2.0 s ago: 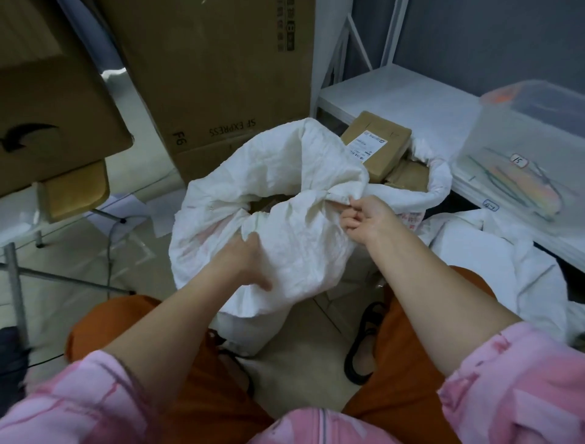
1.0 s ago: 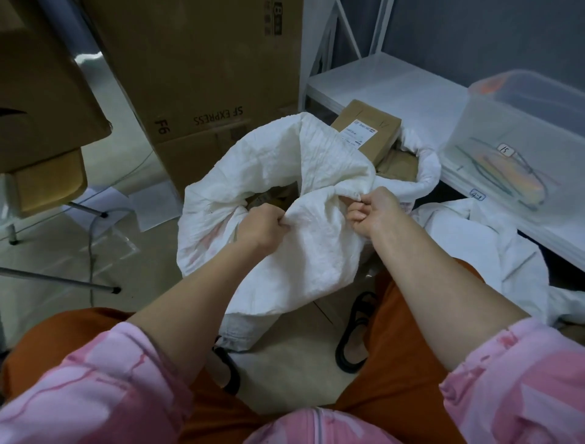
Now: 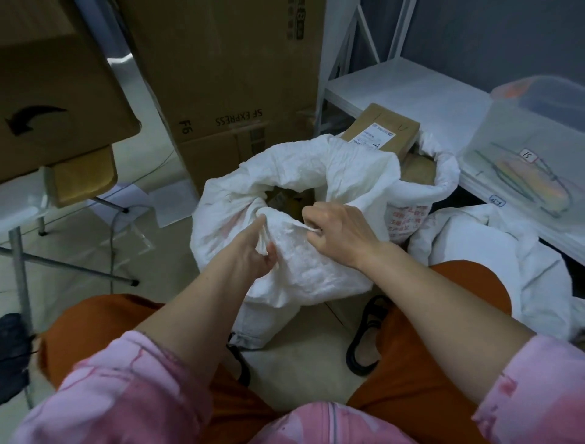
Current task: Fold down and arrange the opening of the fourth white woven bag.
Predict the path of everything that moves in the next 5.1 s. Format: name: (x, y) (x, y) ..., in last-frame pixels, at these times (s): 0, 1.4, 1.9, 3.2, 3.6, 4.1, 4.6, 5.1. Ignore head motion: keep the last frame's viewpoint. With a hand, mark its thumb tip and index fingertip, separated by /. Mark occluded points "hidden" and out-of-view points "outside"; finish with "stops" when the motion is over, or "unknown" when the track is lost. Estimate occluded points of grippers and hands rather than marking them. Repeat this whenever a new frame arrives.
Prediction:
white woven bag: (288, 233) (293, 242) (267, 249) (279, 253) (282, 245) (273, 251) (282, 252) (273, 257)
left hand: (272, 212)/(269, 239) (242, 215)/(243, 210) (211, 219)/(220, 222) (286, 184)/(278, 175) (259, 151)/(257, 164) (241, 169)/(238, 182) (281, 174)/(271, 182) (272, 168)/(271, 179)
right hand: (312, 226)/(318, 228) (267, 221)/(268, 221) (278, 171)/(272, 158) (291, 172)/(288, 174) (286, 168)/(297, 148) (301, 161)/(302, 170) (303, 169)/(312, 173) (310, 180)/(313, 184)

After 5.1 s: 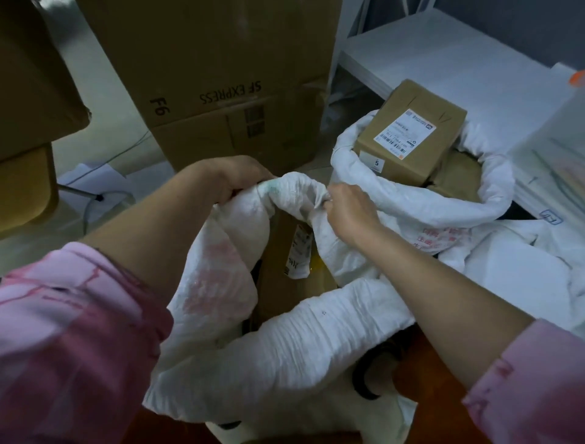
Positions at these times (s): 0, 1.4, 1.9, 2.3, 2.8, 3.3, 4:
white woven bag: (279, 307) (286, 306) (286, 296) (289, 300) (286, 290) (282, 332) (276, 349)
left hand: (278, 183)/(276, 196) (301, 184)/(301, 186) (287, 176)/(283, 180) (265, 175)/(257, 175) (296, 290)/(307, 281) (293, 333)/(297, 342) (272, 325)/(256, 332)
right hand: (328, 200)/(332, 207) (350, 207)/(349, 208) (345, 222)/(354, 214) (378, 229)/(376, 228) (394, 222)/(395, 216) (360, 310)/(355, 320) (347, 340)/(338, 343)

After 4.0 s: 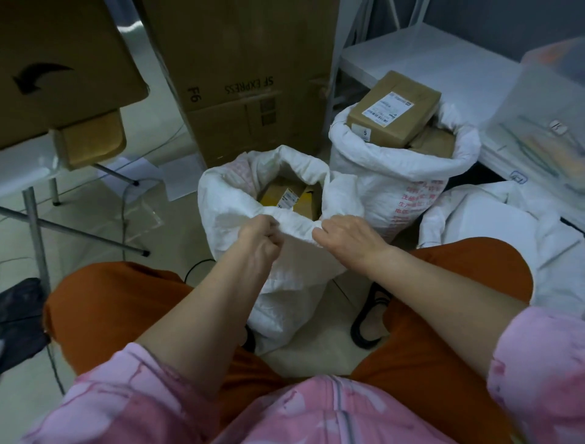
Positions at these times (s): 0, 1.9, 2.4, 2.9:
right hand: (332, 237)/(325, 238) (293, 248)/(289, 250) (283, 238)/(280, 237) (273, 262)/(283, 259)

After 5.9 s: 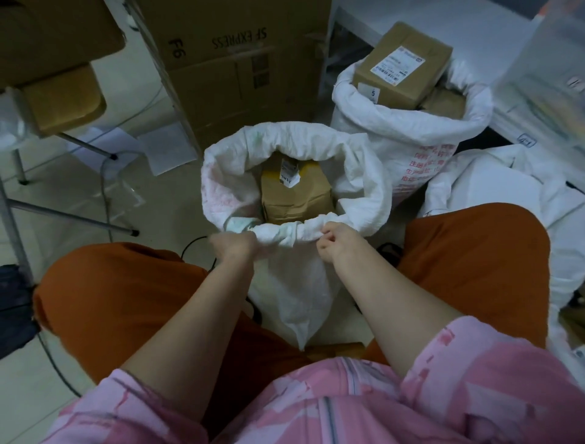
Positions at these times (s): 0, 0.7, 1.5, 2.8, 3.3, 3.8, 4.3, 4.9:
white woven bag: (295, 224) (290, 215) (284, 213) (291, 217) (279, 208) (305, 215) (326, 220) (314, 230)
left hand: (249, 242)/(236, 239) (284, 237)/(295, 229) (320, 236)/(312, 223) (344, 242)/(328, 234) (329, 227)/(331, 229) (324, 158)/(326, 139) (340, 144)/(338, 148) (325, 141)/(318, 151)
right hand: (323, 235)/(332, 231) (345, 186)/(371, 185) (357, 205)/(366, 201) (365, 191)/(368, 194) (348, 168)/(344, 169) (367, 169)/(376, 171) (348, 156)/(348, 144) (369, 145)/(374, 146)

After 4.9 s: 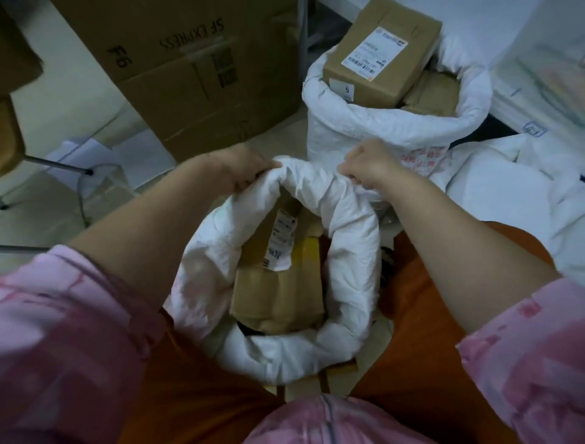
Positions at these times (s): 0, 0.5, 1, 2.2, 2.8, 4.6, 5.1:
white woven bag: (277, 270) (283, 275) (289, 274) (288, 271) (284, 270) (255, 235) (256, 239)
left hand: (282, 166)/(274, 180) (302, 183)/(272, 154) (272, 163)/(272, 183) (249, 180)/(244, 182) (272, 175)/(269, 182) unknown
right hand: (336, 164)/(342, 166) (313, 176)/(316, 180) (315, 172)/(313, 168) (299, 185)/(308, 183) (288, 171)/(304, 170) (279, 282)/(268, 280) (266, 259)/(272, 245)

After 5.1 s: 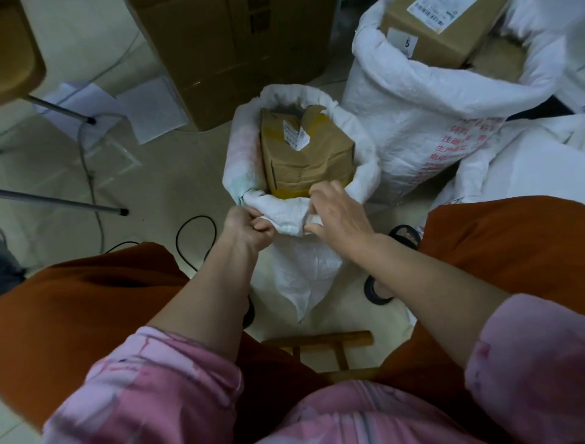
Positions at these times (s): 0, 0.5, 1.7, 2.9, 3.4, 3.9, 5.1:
white woven bag: (300, 201) (298, 202) (304, 205) (299, 206) (300, 216) (304, 209) (299, 241)
cardboard parcel with yellow tape: (304, 154) (304, 154) (304, 154) (304, 154) (304, 154) (304, 154) (318, 208)
left hand: (257, 227)/(252, 213) (290, 212)/(300, 211) (277, 212)/(282, 205) (274, 224)/(281, 217) (234, 218)/(230, 219) (243, 212)/(234, 219) (276, 207)/(280, 200)
right hand: (308, 224)/(315, 209) (300, 225)/(305, 230) (321, 210)/(316, 196) (357, 212)/(352, 211) (370, 219)/(364, 209) (360, 200)/(358, 195) (362, 208)/(342, 183)

